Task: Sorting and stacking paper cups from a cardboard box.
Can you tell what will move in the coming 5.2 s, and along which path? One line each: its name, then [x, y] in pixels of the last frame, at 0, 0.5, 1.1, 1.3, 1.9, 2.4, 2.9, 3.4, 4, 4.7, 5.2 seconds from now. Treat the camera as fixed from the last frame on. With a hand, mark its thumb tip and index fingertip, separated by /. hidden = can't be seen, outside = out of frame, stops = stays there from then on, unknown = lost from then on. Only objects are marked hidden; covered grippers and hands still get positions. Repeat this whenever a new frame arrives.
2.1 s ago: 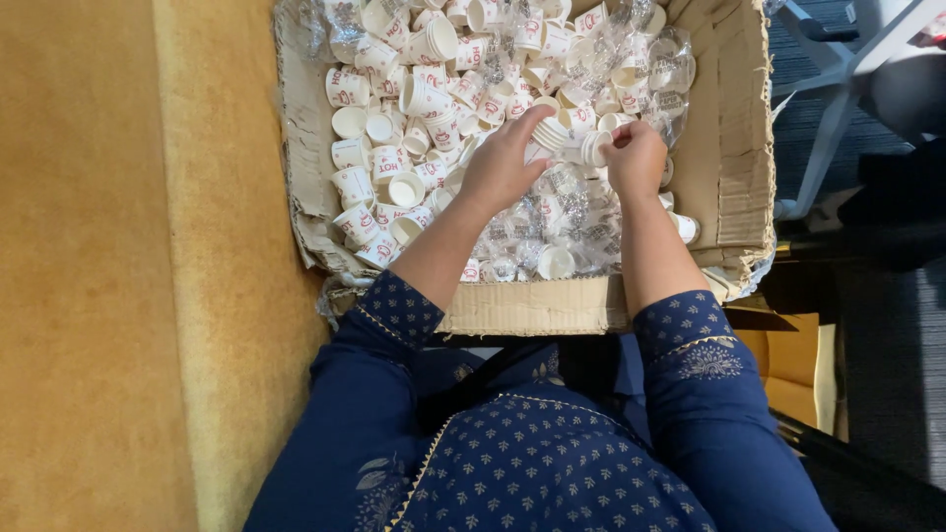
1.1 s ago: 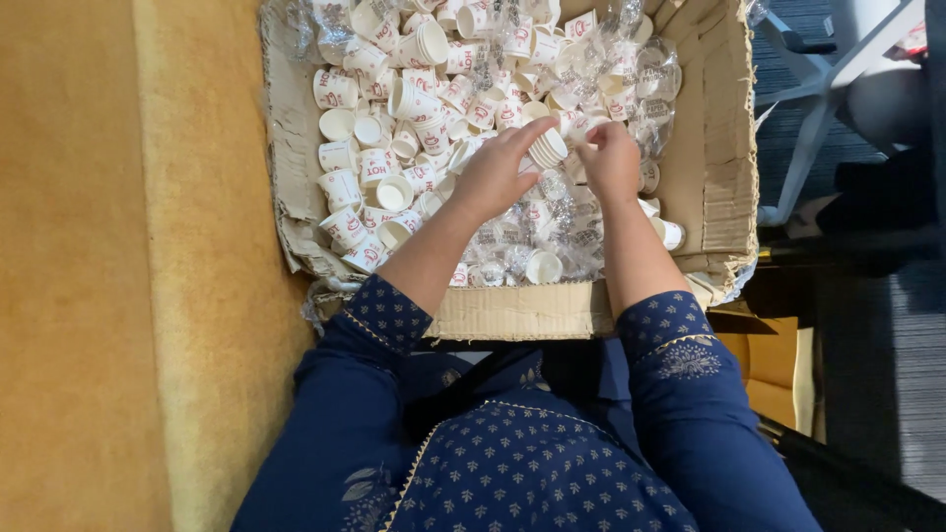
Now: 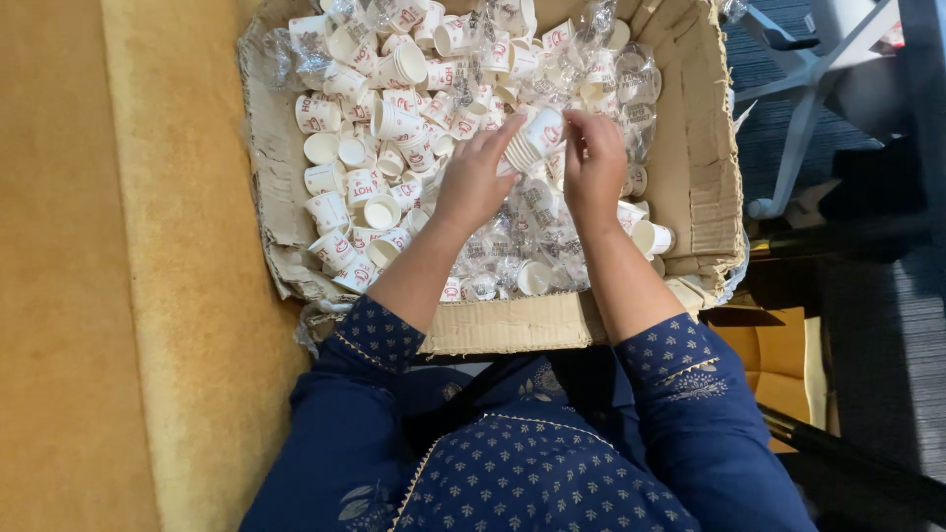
stack of nested paper cups: [522, 151] [525, 147] [507, 127] [533, 151] [561, 190] [555, 178] [558, 185] [547, 168] [553, 176] [553, 173] [562, 170]
crumpled clear plastic sleeve: [637, 100] [634, 112] [581, 198] [584, 235] stops
white paper cup with red print: [653, 238] [653, 238] [653, 238] [652, 233] [647, 220] [643, 158] [578, 178] hidden hidden hidden hidden
white paper cup with red print: hidden hidden hidden hidden hidden hidden hidden [632, 207] [569, 162] hidden hidden
white paper cup with red print: hidden hidden hidden hidden hidden hidden hidden hidden hidden [621, 182] [606, 148]
left hand: [514, 180]/[516, 114] [525, 183]/[520, 110] [520, 154]/[498, 94] [525, 172]/[525, 115] [549, 217]/[569, 141] [538, 207]/[567, 136] [564, 215]/[572, 136] [564, 192]/[557, 139] [568, 201]/[561, 132] [564, 193]/[560, 139] [574, 197]/[564, 122]
right hand: [574, 127]/[574, 115] [625, 131]/[653, 118] [560, 164]/[591, 121] [645, 241]/[647, 223] [661, 234]/[642, 227] [666, 152]/[658, 141] [588, 167]/[593, 158] [631, 218]/[644, 183] [586, 192]/[580, 145] [631, 203]/[624, 190] [633, 153]/[626, 149]

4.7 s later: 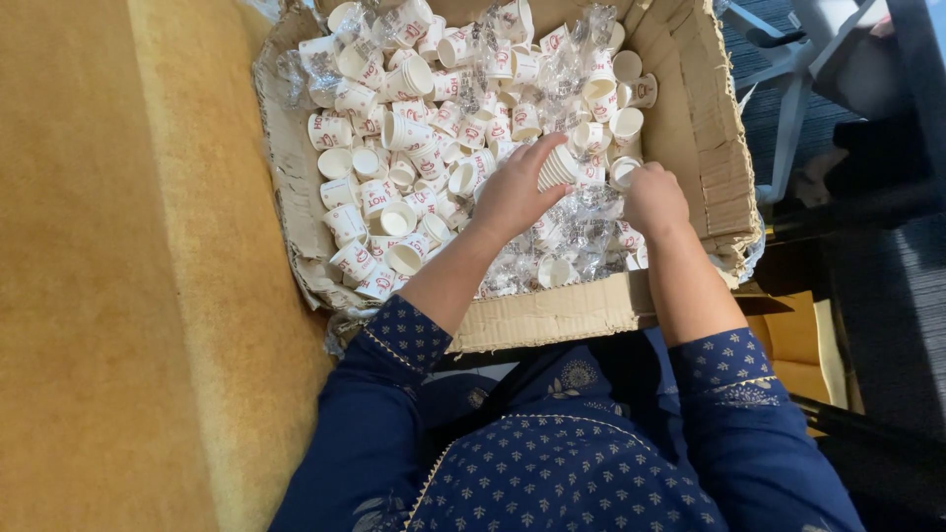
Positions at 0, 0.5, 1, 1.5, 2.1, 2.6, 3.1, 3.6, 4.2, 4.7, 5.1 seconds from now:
stack of nested paper cups: [556, 170] [565, 167] [560, 172] [593, 163] [608, 149] [586, 165] [559, 187] [573, 181] [574, 183] [573, 192] [584, 172]
white paper cup with red print: [625, 174] [607, 141] [590, 162] hidden hidden hidden hidden hidden hidden hidden hidden
white paper cup with red print: hidden hidden hidden hidden [519, 173] [533, 141] [553, 173] hidden hidden hidden hidden
white paper cup with red print: hidden hidden hidden hidden hidden hidden hidden hidden [521, 122] [567, 165] hidden
left hand: [569, 190]/[561, 136] [579, 192]/[564, 119] [570, 198]/[561, 135] [573, 202]/[555, 109] [524, 190]/[516, 160] [545, 144]/[524, 116] [573, 185]/[550, 147] [417, 123]/[388, 99] [540, 132]/[520, 110] [576, 173]/[562, 159] [499, 158]/[481, 145]
right hand: [637, 194]/[629, 182] [635, 144]/[629, 141] [590, 179]/[599, 151] [577, 187]/[600, 144] [581, 170]/[627, 112] [573, 194]/[608, 121] [560, 219]/[562, 144] [560, 209]/[576, 157] [560, 218]/[579, 149] [560, 228]/[576, 135] [562, 202]/[592, 145]

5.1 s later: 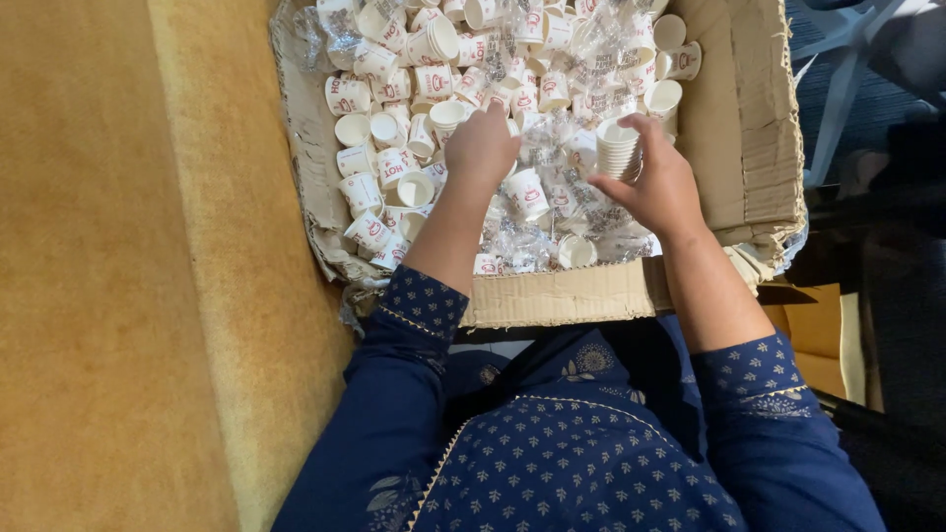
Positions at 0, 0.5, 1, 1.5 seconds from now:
stack of nested paper cups: [616, 151] [599, 169] [595, 193] [611, 175]
white paper cup with red print: [506, 133] [530, 118] [595, 173] hidden
left hand: [525, 131]/[506, 116] [549, 141]/[531, 108] [607, 153]/[602, 137] [610, 159]/[601, 151]
right hand: [591, 182]/[628, 121] [585, 203]/[606, 135] [583, 221]/[616, 123] [588, 202]/[618, 127]

